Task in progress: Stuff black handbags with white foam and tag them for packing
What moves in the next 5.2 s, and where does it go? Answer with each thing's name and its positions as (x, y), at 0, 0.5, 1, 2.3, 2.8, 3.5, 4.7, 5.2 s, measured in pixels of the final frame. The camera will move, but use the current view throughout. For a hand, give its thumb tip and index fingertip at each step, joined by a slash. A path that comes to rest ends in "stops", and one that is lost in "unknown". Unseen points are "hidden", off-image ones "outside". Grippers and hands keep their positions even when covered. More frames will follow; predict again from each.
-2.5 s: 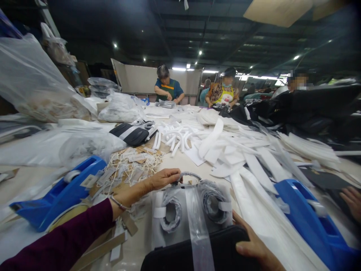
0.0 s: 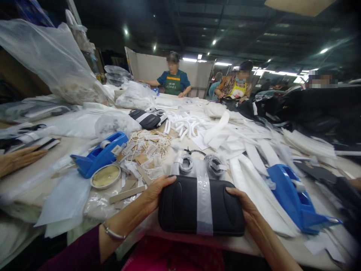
black handbag with wrapped straps: (201, 199) (194, 197) (191, 202) (195, 195) (198, 192) (199, 191) (202, 193) (211, 191)
left hand: (177, 178)/(181, 182) (175, 178)/(173, 172) (166, 196)/(165, 183) (176, 183)/(174, 178) (173, 185)/(179, 180) unknown
right hand: (224, 192)/(219, 188) (186, 185)/(183, 173) (178, 182)/(178, 178) (228, 191)/(222, 186) (224, 192)/(222, 190) (229, 198)/(225, 191) (232, 203)/(235, 190) (224, 197)/(227, 184)

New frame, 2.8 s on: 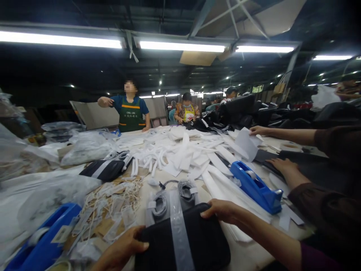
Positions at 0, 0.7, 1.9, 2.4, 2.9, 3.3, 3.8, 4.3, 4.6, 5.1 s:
black handbag with wrapped straps: (179, 235) (178, 235) (182, 234) (190, 226) (188, 226) (186, 229) (189, 223) (192, 223) (192, 225) (184, 233)
right hand: (203, 218)/(202, 216) (207, 224)/(203, 217) (213, 226)/(213, 209) (205, 224)/(204, 206) (207, 217)/(203, 213) (206, 216)/(199, 212) (206, 236)/(205, 220) (203, 237)/(205, 230) (202, 239)/(202, 237) (201, 225)/(205, 205)

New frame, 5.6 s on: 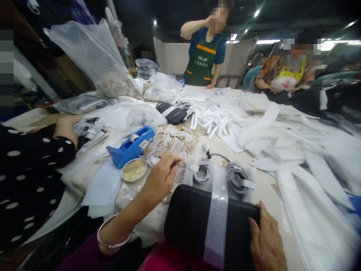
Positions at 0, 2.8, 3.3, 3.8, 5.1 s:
black handbag with wrapped straps: (213, 218) (217, 200) (219, 188) (222, 217) (264, 218)
right hand: (251, 222)/(262, 203) (251, 218)/(245, 210) (250, 217)/(251, 214) (257, 222)/(253, 214) (270, 246)/(275, 219)

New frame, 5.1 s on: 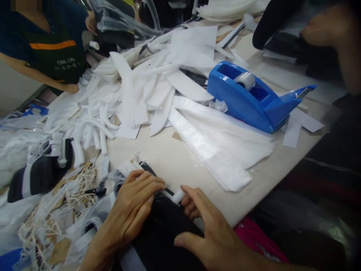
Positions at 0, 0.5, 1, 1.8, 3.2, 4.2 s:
black handbag with wrapped straps: (152, 233) (156, 223) (153, 225) (131, 226) (132, 256) (139, 245)
curved white foam strip: (189, 87) (189, 87) (189, 87) (189, 87) (204, 91) (196, 217)
left hand: (153, 196)/(168, 194) (159, 193)/(167, 194) (155, 193)/(159, 199) (156, 206)/(160, 211) (148, 214)/(150, 214) (145, 209)/(149, 213)
right hand: (182, 239)/(179, 190) (186, 238)/(180, 201) (179, 243)/(174, 188) (160, 256)/(160, 224) (190, 96)/(192, 86) (170, 204)/(168, 197)

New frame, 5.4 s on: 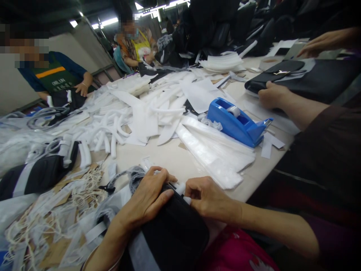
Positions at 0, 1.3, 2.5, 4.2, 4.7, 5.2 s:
black handbag with wrapped straps: (161, 230) (157, 239) (168, 253) (165, 211) (159, 228) (151, 250)
curved white foam strip: hidden hidden hidden (89, 143) (124, 129) (2, 193)
left hand: (173, 190)/(177, 185) (178, 193)/(177, 198) outside (66, 245)/(80, 238) (123, 122)/(124, 123) (20, 180)/(53, 164)
right hand: (190, 202)/(191, 204) (180, 182)/(174, 177) (179, 195)/(177, 167) (116, 262)/(125, 255) unknown

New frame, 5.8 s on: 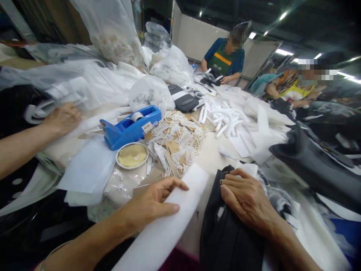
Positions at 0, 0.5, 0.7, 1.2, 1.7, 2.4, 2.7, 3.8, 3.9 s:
black handbag with wrapped straps: (240, 230) (246, 240) (243, 238) (238, 242) (238, 236) (230, 238) (230, 243) (239, 248) (239, 247)
curved white foam strip: (164, 224) (180, 234) (189, 226) (192, 222) (190, 230) (181, 220) (182, 224) (199, 217) (200, 216)
left hand: (185, 207)/(185, 191) (200, 222)/(211, 202) (204, 214)/(214, 194) (208, 212)/(214, 194) (205, 213)/(220, 205) (184, 207)/(201, 189) (173, 227)/(194, 229) (202, 217)/(203, 214) (203, 218)/(203, 216)
right hand: (223, 187)/(230, 203) (227, 188)/(236, 205) (223, 188)/(231, 205) (214, 187)/(221, 200) (210, 189)/(218, 203) (202, 189)/(209, 201) (202, 188)/(209, 201) (201, 200)/(205, 203) (202, 198)/(207, 203)

